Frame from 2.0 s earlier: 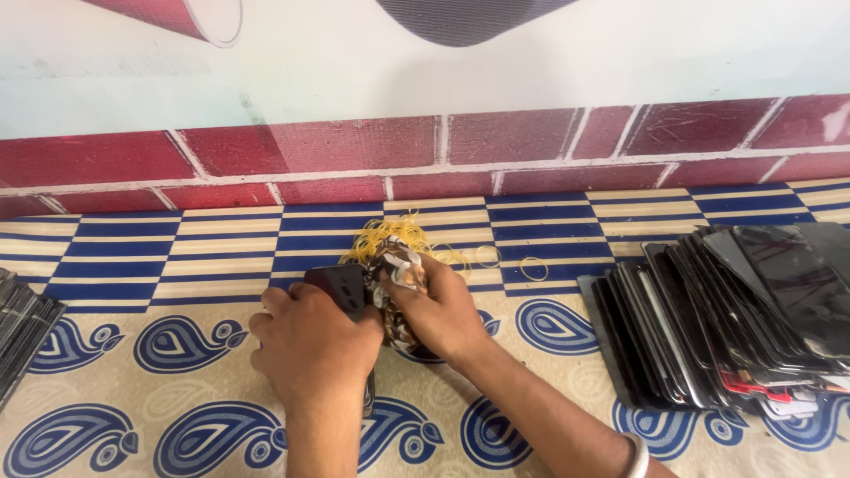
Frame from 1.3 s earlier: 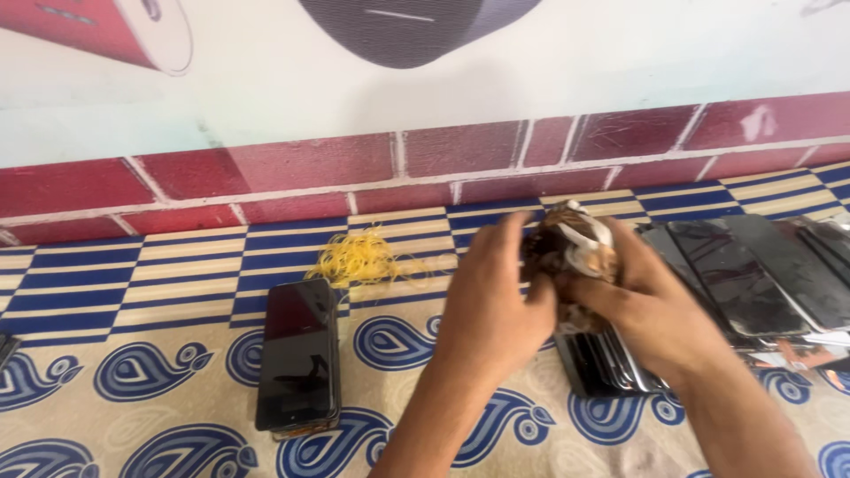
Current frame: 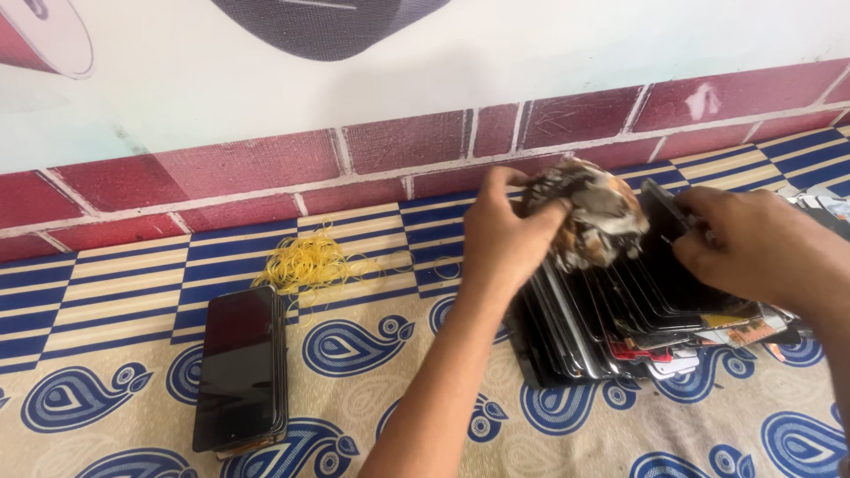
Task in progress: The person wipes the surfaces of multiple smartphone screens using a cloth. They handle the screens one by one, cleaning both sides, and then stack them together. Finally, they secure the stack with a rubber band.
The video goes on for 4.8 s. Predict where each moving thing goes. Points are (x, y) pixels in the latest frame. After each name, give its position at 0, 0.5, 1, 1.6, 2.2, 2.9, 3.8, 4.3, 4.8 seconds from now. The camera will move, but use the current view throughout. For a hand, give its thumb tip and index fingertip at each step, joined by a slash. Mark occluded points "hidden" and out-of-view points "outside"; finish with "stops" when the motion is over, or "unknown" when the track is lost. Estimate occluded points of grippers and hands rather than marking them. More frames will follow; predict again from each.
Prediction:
crumpled patterned cloth: (587, 215) (657, 241) (615, 236) (590, 233) (591, 254) stops
small stack of black phone screens: (240, 370) (240, 370) (240, 370) (240, 370) (240, 370) (248, 375) (380, 308) stops
single dark phone screen: (677, 239) (679, 212) (649, 218) (631, 224) (611, 232) stops
left hand: (561, 211)/(533, 192) (647, 229)/(608, 193) (599, 237)/(580, 204) (550, 235)/(556, 208) (328, 277)/(322, 254) (236, 346)/(214, 368) (366, 335)/(364, 275) (344, 336)/(302, 290) (382, 341)/(368, 271)
right hand: (686, 247)/(681, 209) (697, 238)/(685, 200) (640, 238)/(656, 206) (582, 226)/(571, 197) (355, 284)/(355, 262) (245, 368)/(281, 319) (388, 341)/(390, 279) (401, 330)/(411, 273) (398, 334)/(405, 281)

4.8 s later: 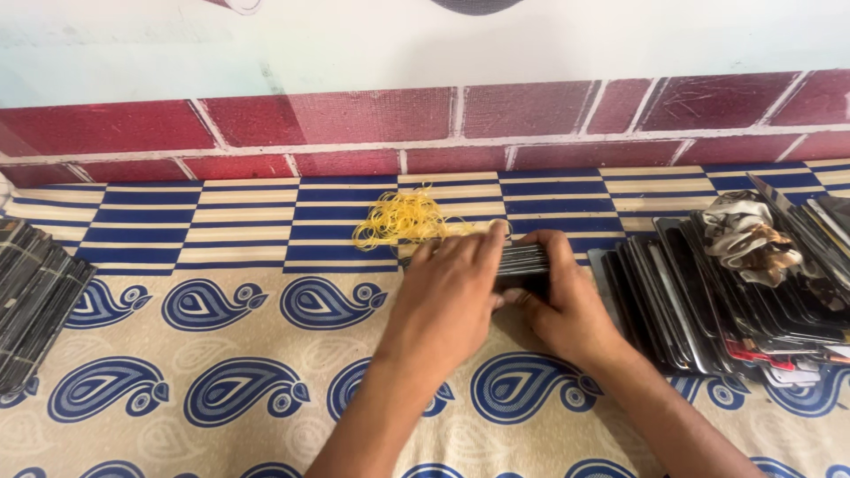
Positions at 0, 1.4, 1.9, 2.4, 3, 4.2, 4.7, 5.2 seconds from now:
small stack of black phone screens: (489, 264) (452, 272) (451, 274) (451, 274) (452, 274) (467, 265) (475, 256) (464, 257)
yellow rubber band: hidden (538, 247) (535, 242) (529, 265) (532, 270) (497, 270) (497, 280) (499, 233)
left hand: (500, 294)/(497, 224) (447, 288)/(460, 248) (445, 287)/(458, 247) (461, 288)/(462, 256) (465, 293)/(461, 249) (489, 284)/(475, 237) (490, 253)/(474, 224) (468, 229)/(469, 225)
right hand: (511, 292)/(527, 241) (553, 252)/(544, 245) (556, 251)/(542, 249) (545, 271)/(536, 257) (575, 299)/(542, 265) (514, 338)/(510, 219) (549, 344)/(539, 320) (681, 275)/(606, 250)

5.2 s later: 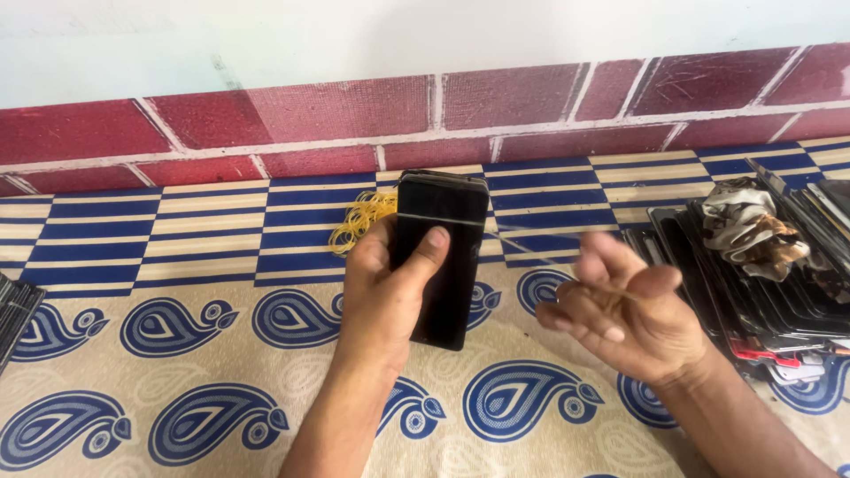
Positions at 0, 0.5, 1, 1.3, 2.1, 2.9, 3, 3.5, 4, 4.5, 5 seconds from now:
small stack of black phone screens: (440, 259) (458, 239) (469, 272) (472, 269) (499, 221) (442, 287) (444, 287) (432, 283) stops
yellow rubber band: (478, 228) (488, 244) (517, 269) (522, 277) hidden hidden hidden (383, 290) (388, 290) (386, 290) hidden
yellow rubber band: hidden hidden hidden hidden hidden (443, 230) (443, 230) (428, 225) (425, 217) (467, 199) (479, 213)
left hand: (442, 229)/(443, 224) (476, 254)/(441, 212) (471, 263)/(497, 247) (486, 281)/(506, 251) (514, 256)/(474, 203) (462, 317)/(443, 278) (469, 315)/(447, 279) (436, 326)/(435, 262) (432, 316)/(435, 268) (435, 315)/(438, 260) (476, 223)/(479, 194)
right hand: (669, 266)/(590, 243) (631, 282)/(505, 225) (574, 323)/(508, 229) (517, 322)/(496, 249) (501, 292)/(496, 250) (483, 233)/(476, 213) (481, 222)/(472, 210) (433, 227)/(430, 214) (432, 217)/(429, 208) (477, 194)/(475, 187) (494, 219)/(493, 190)

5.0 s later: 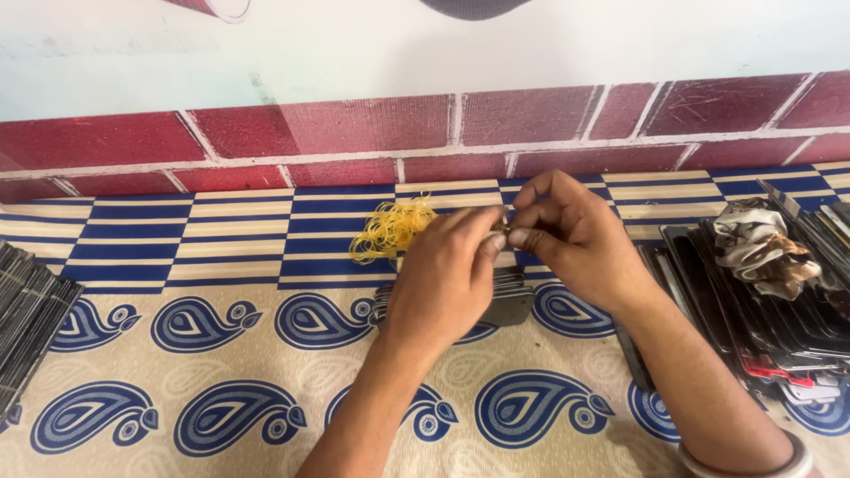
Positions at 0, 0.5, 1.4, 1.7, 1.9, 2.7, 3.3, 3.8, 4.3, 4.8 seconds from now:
small stack of black phone screens: (458, 299) (458, 299) (459, 297) (465, 294) (465, 294) (458, 278) (482, 245) (478, 293) (481, 297) (483, 279)
yellow rubber band: (505, 228) (502, 244) (545, 288) (512, 305) (504, 298) (507, 249) (518, 253) (543, 285) (533, 299) (521, 276)
left hand: (501, 238)/(504, 209) (477, 225)/(477, 225) (493, 331)/(474, 282) (487, 329)/(476, 290) (482, 323)/(480, 286) (472, 242)/(471, 242) (513, 261)/(484, 235) (501, 302)/(515, 280) (496, 302)/(517, 283) (472, 318)/(472, 250)
right hand: (517, 234)/(517, 206) (542, 248)/(520, 253) (532, 360)/(528, 226) (506, 370)/(507, 241) (509, 370)/(507, 244) (682, 325)/(624, 312) (651, 293)/(529, 226) (538, 341)/(516, 256) (530, 339)/(529, 286) (519, 310)/(522, 263)

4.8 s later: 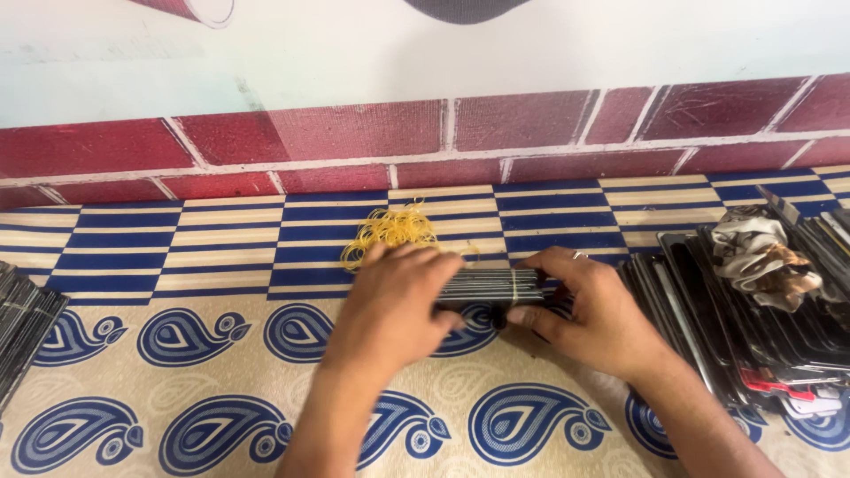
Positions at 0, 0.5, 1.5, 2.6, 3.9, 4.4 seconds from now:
left hand: (465, 327)/(465, 258) (467, 313)/(456, 259) (460, 309)/(448, 260) stops
right hand: (512, 319)/(516, 271) (503, 313)/(512, 256) stops

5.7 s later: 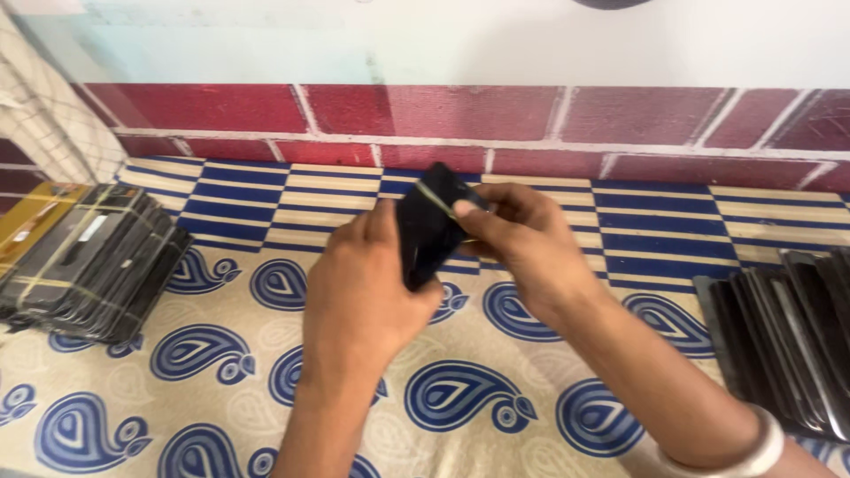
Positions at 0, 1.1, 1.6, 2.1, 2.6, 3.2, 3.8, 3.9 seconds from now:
small stack of black phone screens: (428, 228) (293, 250) (298, 253) (299, 253) (302, 250) (292, 264) stops
yellow rubber band: (436, 200) (295, 225) (302, 227) (303, 227) (305, 226) stops
left hand: (429, 277)/(389, 212) (305, 276)/(270, 258) (312, 282)/(275, 263) (316, 283)/(277, 265) (322, 277)/(278, 258) (438, 233)/(443, 202) (772, 283)/(793, 226) (825, 286)/outside
right hand: (464, 206)/(459, 199) (308, 224)/(328, 213) (320, 227)/(336, 218) (321, 229)/(335, 221) (326, 232)/(341, 220) (445, 210)/(441, 203) (822, 247)/outside outside

